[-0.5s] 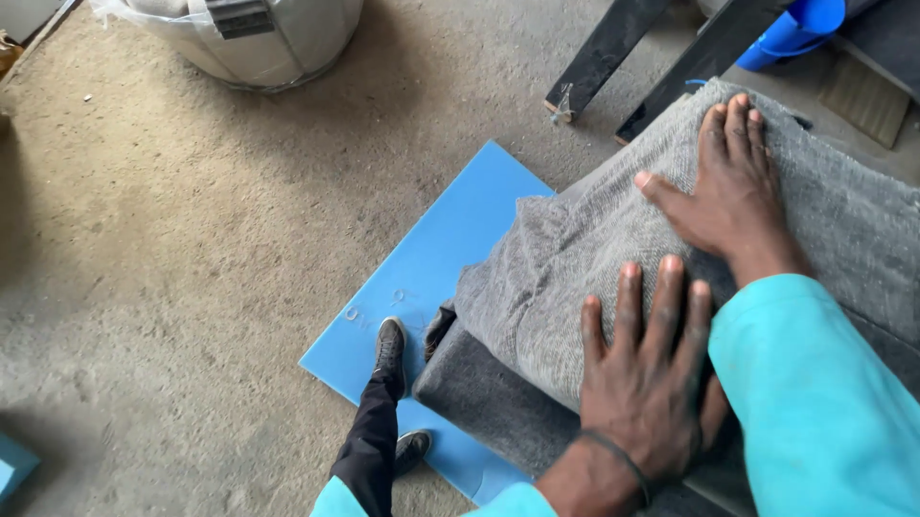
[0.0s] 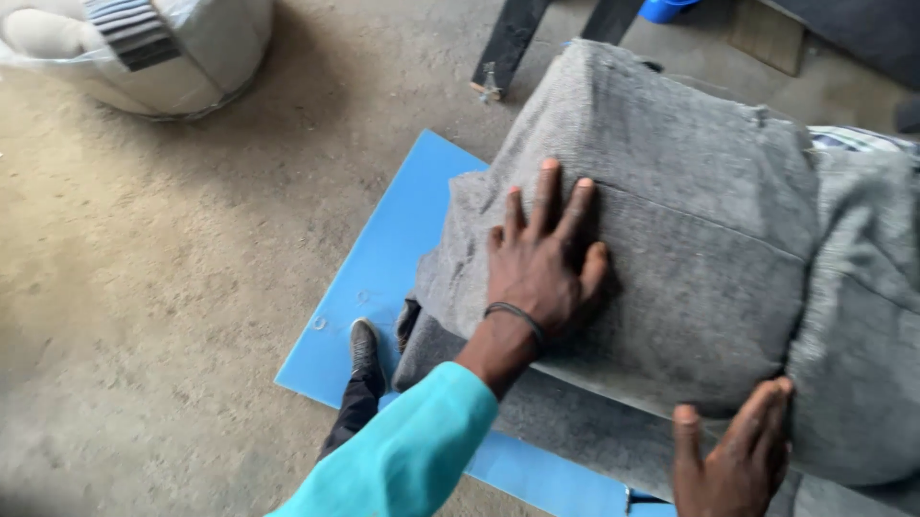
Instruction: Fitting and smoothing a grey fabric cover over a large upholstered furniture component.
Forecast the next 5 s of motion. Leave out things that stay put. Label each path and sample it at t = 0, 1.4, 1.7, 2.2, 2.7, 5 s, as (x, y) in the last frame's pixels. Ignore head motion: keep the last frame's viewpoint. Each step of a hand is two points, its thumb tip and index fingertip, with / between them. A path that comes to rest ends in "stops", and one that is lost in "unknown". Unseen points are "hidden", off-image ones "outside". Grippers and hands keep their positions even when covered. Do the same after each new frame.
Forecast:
grey fabric cover: (676, 244) (638, 220) (640, 227) (639, 222) (641, 210) (584, 316)
left hand: (603, 253)/(586, 184) (603, 98)/(605, 70) (607, 76)/(609, 51) (608, 69)/(602, 53) (605, 58)/(607, 41) (552, 291)/(552, 239)
right hand: (683, 401)/(772, 380) (600, 107)/(612, 63) (601, 91)/(615, 55) (618, 96)/(636, 48) (626, 75)/(642, 58) unknown

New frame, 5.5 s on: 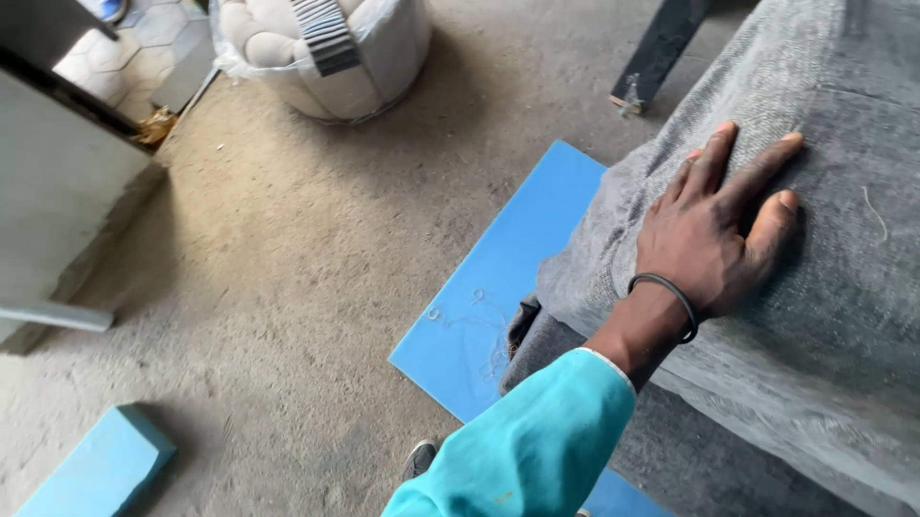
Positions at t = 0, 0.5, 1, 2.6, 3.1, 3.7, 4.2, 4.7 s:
grey fabric cover: (798, 244) (850, 275) (852, 269) (834, 229) (805, 237) (788, 206) (826, 218) (912, 258)
left hand: (782, 199)/(784, 137) (747, 200)/(735, 152) (679, 266)/(690, 226) (692, 264)/(684, 223) (844, 276)/(693, 233) (830, 175)/(723, 154) (802, 135)/(733, 124) outside/(827, 160)

